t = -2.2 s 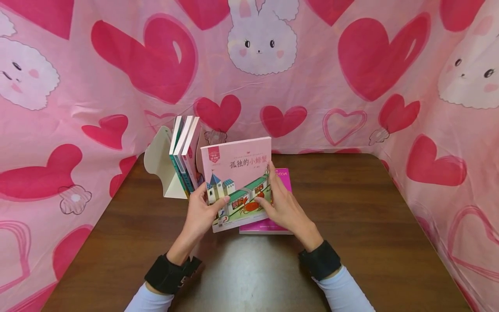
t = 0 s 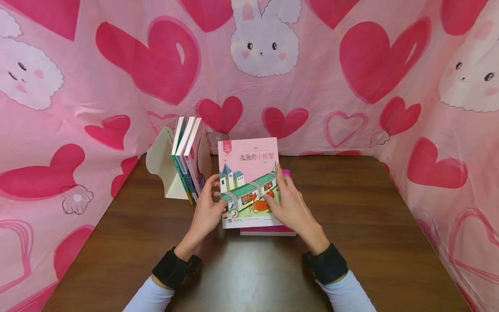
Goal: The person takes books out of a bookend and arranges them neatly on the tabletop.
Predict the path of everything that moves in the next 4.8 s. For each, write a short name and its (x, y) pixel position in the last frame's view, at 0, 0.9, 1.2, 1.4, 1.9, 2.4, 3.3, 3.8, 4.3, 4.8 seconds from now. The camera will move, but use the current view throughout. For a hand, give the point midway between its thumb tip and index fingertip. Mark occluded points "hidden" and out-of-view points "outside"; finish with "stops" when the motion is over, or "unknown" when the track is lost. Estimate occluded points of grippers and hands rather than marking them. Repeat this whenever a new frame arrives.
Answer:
pink picture book with a house and crab on the cover: (249, 183) (259, 188) (262, 190) (264, 191) (265, 194) (267, 195) stops
left hand: (222, 188) (234, 190) (237, 190) (241, 192) (243, 194) (245, 195) (246, 197) (246, 197) (249, 199) (249, 199)
right hand: (270, 182) (277, 187) (280, 189) (281, 190) (283, 192) (284, 193) (284, 196) stops

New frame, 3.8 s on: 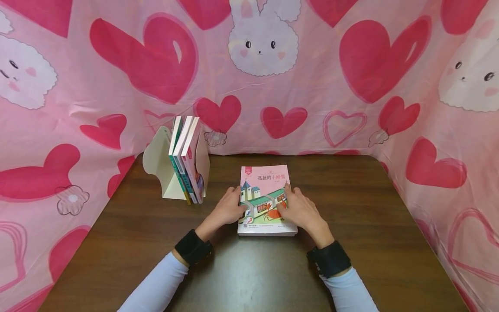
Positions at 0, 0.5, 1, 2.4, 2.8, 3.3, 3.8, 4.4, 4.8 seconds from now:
left hand: (244, 197) (247, 199) (247, 199) (205, 209) (180, 192) (180, 177) (180, 175) (177, 178) (179, 175)

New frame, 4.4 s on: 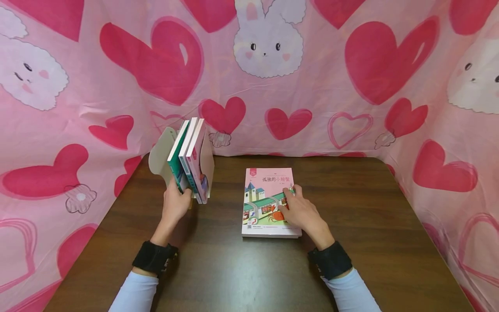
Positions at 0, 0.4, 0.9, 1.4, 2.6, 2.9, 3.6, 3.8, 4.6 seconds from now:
green and yellow book: (177, 162) (178, 162) (176, 163) (174, 163) (171, 167) (169, 170) (169, 177) (168, 180) (168, 190)
left hand: (182, 179) (184, 175) (183, 174) (181, 174) (173, 180) (171, 182) (169, 190) (167, 194) (165, 204)

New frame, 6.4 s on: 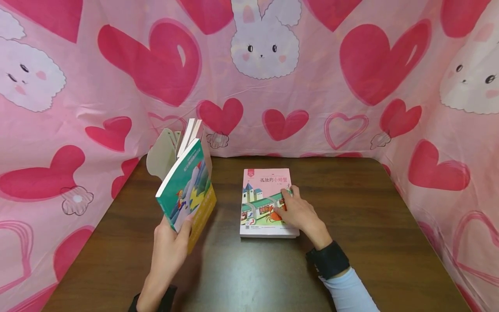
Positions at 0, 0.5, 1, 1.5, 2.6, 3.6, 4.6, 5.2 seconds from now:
green and yellow book: (189, 194) (195, 187) (201, 182) (206, 180) (214, 177) (219, 178) (225, 176) (228, 176)
left hand: (187, 207) (191, 199) (195, 194) (199, 192) (206, 186) (208, 184) (198, 185) (201, 183)
right hand: (279, 202) (279, 202) (279, 201) (279, 201) (270, 184) (246, 181) (251, 179) (253, 178)

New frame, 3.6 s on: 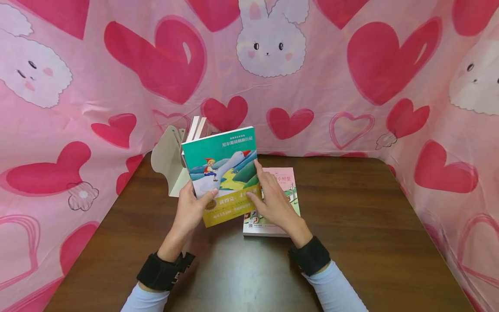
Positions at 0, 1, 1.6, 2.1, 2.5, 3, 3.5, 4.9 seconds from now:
green and yellow book: (224, 177) (230, 175) (233, 175) (236, 176) (244, 179) (248, 182) (253, 186) (267, 193)
left hand: (213, 182) (202, 183) (205, 181) (212, 180) (217, 181) (222, 182) (228, 185) (244, 191)
right hand: (251, 180) (255, 178) (257, 177) (261, 177) (265, 179) (268, 182) (273, 185) (287, 194)

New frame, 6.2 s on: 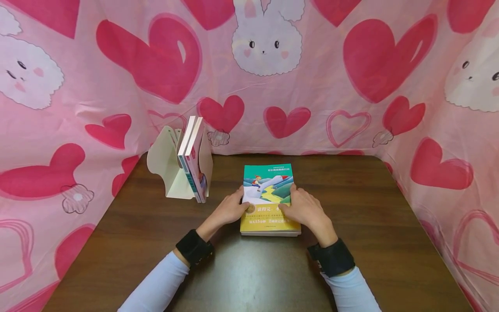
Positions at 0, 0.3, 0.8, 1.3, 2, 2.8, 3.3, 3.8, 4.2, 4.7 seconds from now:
left hand: (246, 196) (247, 196) (246, 196) (247, 195) (246, 196) (244, 200) (233, 205) (203, 198) (185, 181) (186, 173)

